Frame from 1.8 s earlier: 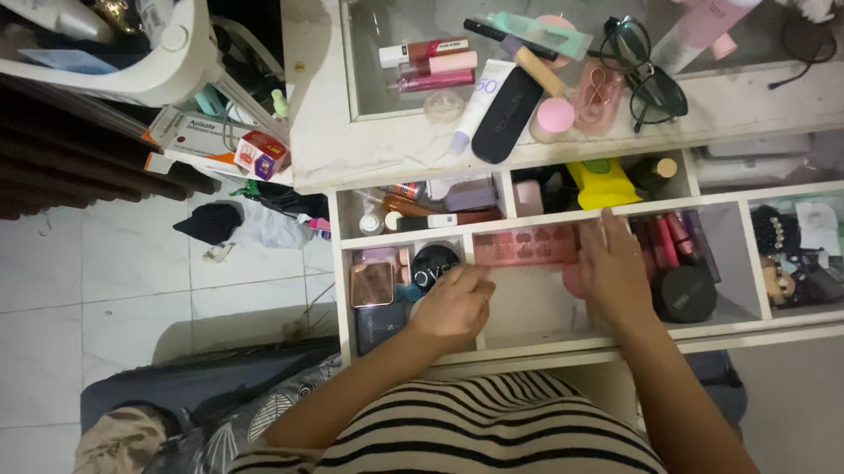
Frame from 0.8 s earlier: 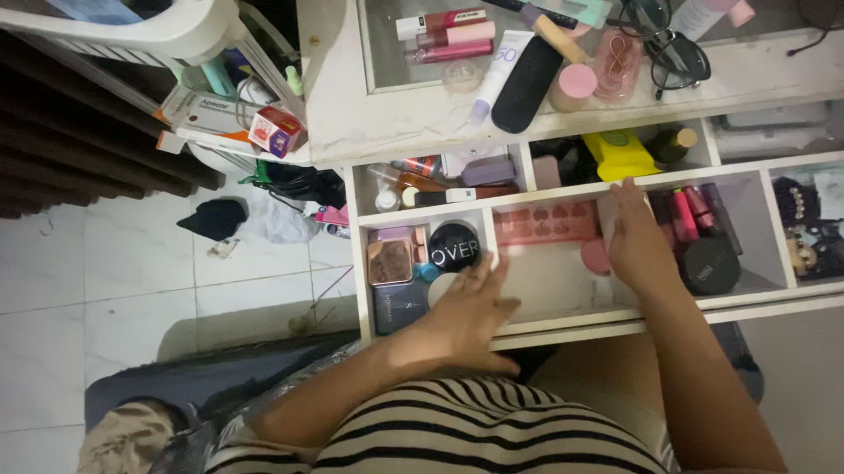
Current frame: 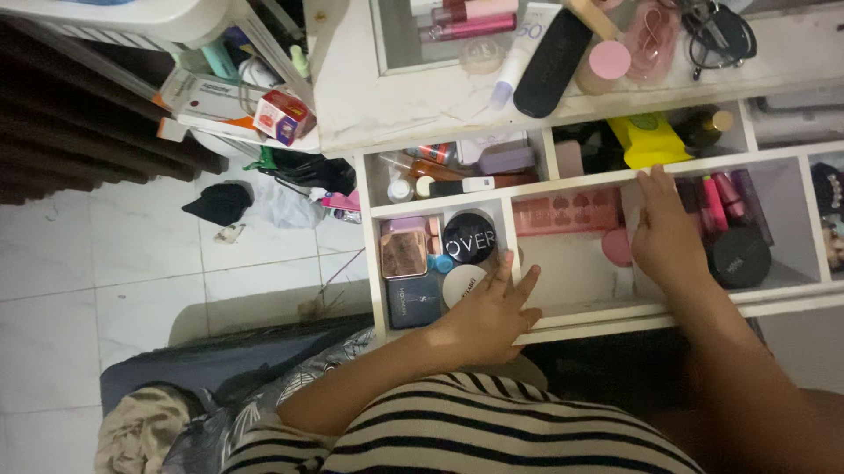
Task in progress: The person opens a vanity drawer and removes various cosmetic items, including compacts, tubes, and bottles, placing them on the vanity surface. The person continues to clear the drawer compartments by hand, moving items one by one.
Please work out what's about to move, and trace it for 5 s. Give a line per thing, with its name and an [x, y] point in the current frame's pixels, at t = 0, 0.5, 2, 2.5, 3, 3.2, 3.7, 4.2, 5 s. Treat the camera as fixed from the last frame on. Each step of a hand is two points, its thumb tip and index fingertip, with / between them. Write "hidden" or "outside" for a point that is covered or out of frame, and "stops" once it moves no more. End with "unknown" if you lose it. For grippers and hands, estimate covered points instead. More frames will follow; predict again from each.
pink eyeshadow palette: [567, 212] [567, 212] [567, 212] [554, 211] [546, 213] [551, 213] [554, 211] [559, 212] [582, 210]
round pink blush compact: [617, 246] [617, 246] hidden hidden hidden hidden hidden [643, 100] [681, 56]
left hand: [516, 350]/[536, 312] [513, 347]/[535, 318] [543, 328]/[544, 270] [522, 275]/[517, 266] [505, 257]/[494, 238] [506, 256]/[495, 235] [505, 263]/[496, 247] [505, 262]/[498, 243] [539, 269]/[542, 260]
right hand: [651, 213]/[642, 176] [653, 211]/[647, 171] [587, 246]/[568, 220] [584, 237]/[576, 222] [581, 248]/[581, 232] [583, 251]/[583, 240] [577, 253]/[575, 247] [640, 123]/[649, 77] [598, 212]/[585, 198]

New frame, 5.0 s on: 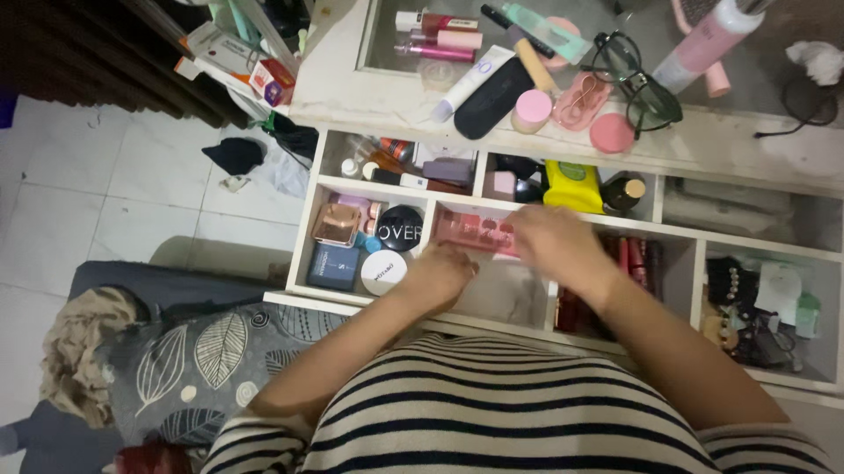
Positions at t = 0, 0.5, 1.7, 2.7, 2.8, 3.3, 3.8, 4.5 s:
pink eyeshadow palette: [480, 233] [480, 233] [480, 233] [479, 230] [479, 229] [477, 237] [476, 259] [718, 180]
left hand: [460, 279]/[468, 273] [395, 246]/[401, 238] [400, 250]/[408, 243] stops
right hand: [514, 241]/[508, 226] [452, 281]/[450, 250] [551, 145]/[574, 113] [501, 254]/[490, 226] [505, 252]/[493, 225] [505, 263]/[508, 230] [506, 278]/[513, 257] [733, 239]/[774, 188]

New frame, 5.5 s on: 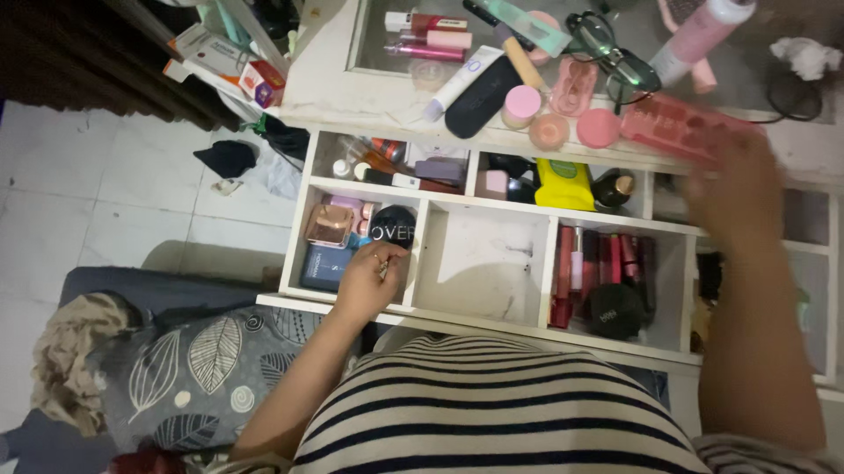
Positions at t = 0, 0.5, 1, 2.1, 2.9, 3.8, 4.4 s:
round black OVER compact: [393, 226] [393, 226] [388, 237] [378, 276] [391, 280] [393, 91] [374, 79]
round white compact: hidden [383, 277] [383, 277] hidden hidden [408, 67] [393, 62]
square rose-gold compact: [328, 224] [336, 224] [340, 223] [351, 219] [363, 225] [364, 228] [369, 228]
left hand: [394, 262]/[401, 254] [342, 236]/[328, 213] [355, 245]/[349, 207] [374, 233]/[363, 210] [371, 244]/[358, 206] [369, 248]/[360, 208] [379, 251]/[363, 206]
right hand: [691, 182]/[707, 148] [455, 272]/[438, 257] [408, 249]/[389, 216] [385, 299]/[369, 255] [383, 293]/[390, 260] [412, 74]/[424, 57] [392, 157]/[384, 127]

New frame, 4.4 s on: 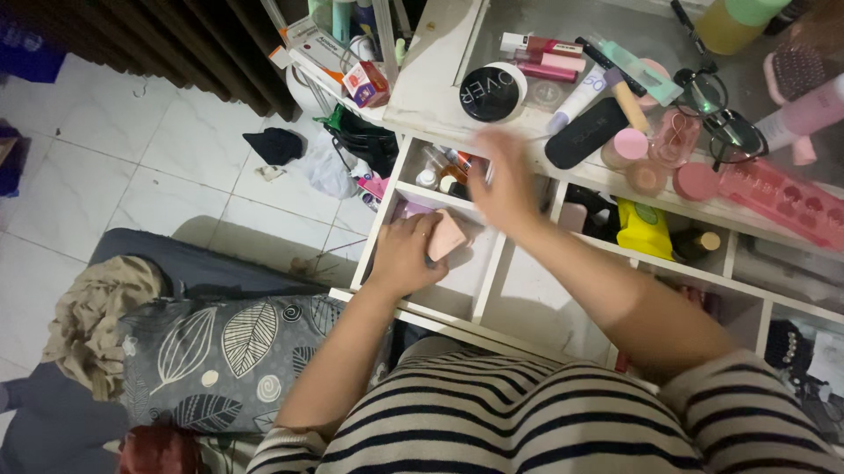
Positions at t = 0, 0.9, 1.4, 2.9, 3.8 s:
square rose-gold compact: [444, 236] [520, 140] [527, 138] stops
blue contact lens case: [445, 252] [445, 252] [445, 252] hidden [429, 284]
shiny lilac case: [417, 211] [418, 220] [426, 225] [433, 231] [433, 227]
left hand: [442, 259]/[437, 212] [422, 250]/[415, 220] [436, 256]/[415, 212] [434, 257]/[415, 213] [439, 249]/[426, 206]
right hand: [474, 169]/[475, 139] [508, 163]/[533, 125] [464, 250]/[457, 244] [441, 271]/[440, 269] [439, 270]/[437, 267]

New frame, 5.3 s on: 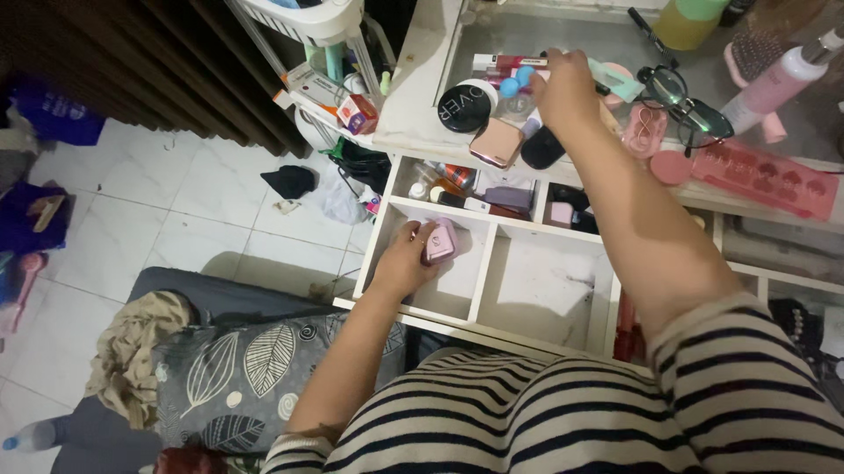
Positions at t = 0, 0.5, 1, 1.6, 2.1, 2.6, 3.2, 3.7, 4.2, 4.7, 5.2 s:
shiny lilac case: [439, 241] [448, 242] [414, 152] [420, 144] stops
square navy blue compact: hidden hidden [396, 290] [396, 282] [407, 287] [407, 195] [403, 76] [413, 84] stops
dark red lip product boxes: [484, 207] [484, 207] [484, 207] [484, 207] [484, 207] [484, 207] [484, 207] [484, 207] [484, 207] [494, 221] [516, 241]
left hand: [436, 267]/[432, 223] [443, 272]/[437, 223] [427, 171]/[394, 141] [412, 291]/[385, 255] [413, 313]/[398, 254] [417, 233]/[383, 162] [424, 97]/[383, 66] [433, 120]/[432, 101] [485, 227]/[471, 192] [493, 227]/[484, 193] [517, 229]/[525, 245]
right hand: [533, 78]/[547, 55] [508, 299]/[504, 286] [588, 339]/[580, 323] [616, 366]/[613, 348] [614, 362]/[611, 345] [617, 359]/[615, 343] [624, 365]/[624, 350] [620, 368]/[619, 351] [619, 361]/[617, 348] [621, 366]/[617, 350] [614, 364]/[610, 341]

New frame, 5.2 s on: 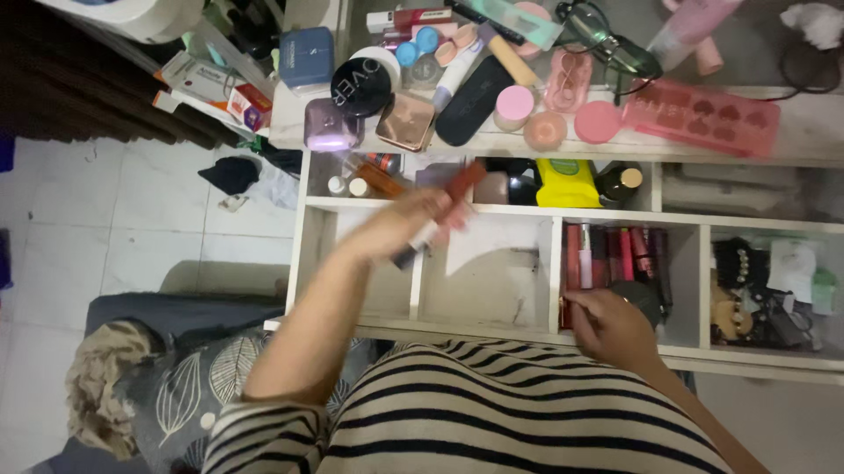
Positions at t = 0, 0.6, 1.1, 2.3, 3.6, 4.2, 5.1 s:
dark red lip product boxes: [442, 215] [496, 309] [716, 171] [731, 57] hidden hidden hidden
round black powder jar: [634, 304] [634, 304] [634, 304] [634, 304] [691, 101] [682, 102] [682, 102]
left hand: [450, 198]/[465, 212] [504, 292]/[519, 293] [469, 260]/[496, 257] [447, 294]/[459, 286] [456, 299]/[469, 288] [483, 304]/[495, 294] [483, 300]/[495, 294]
right hand: [575, 314]/[569, 292] [528, 302]/[520, 286] [728, 203]/[740, 191] [754, 110]/[764, 104] [717, 108]/[731, 97] [585, 266]/[641, 238] [566, 247]/[605, 230]

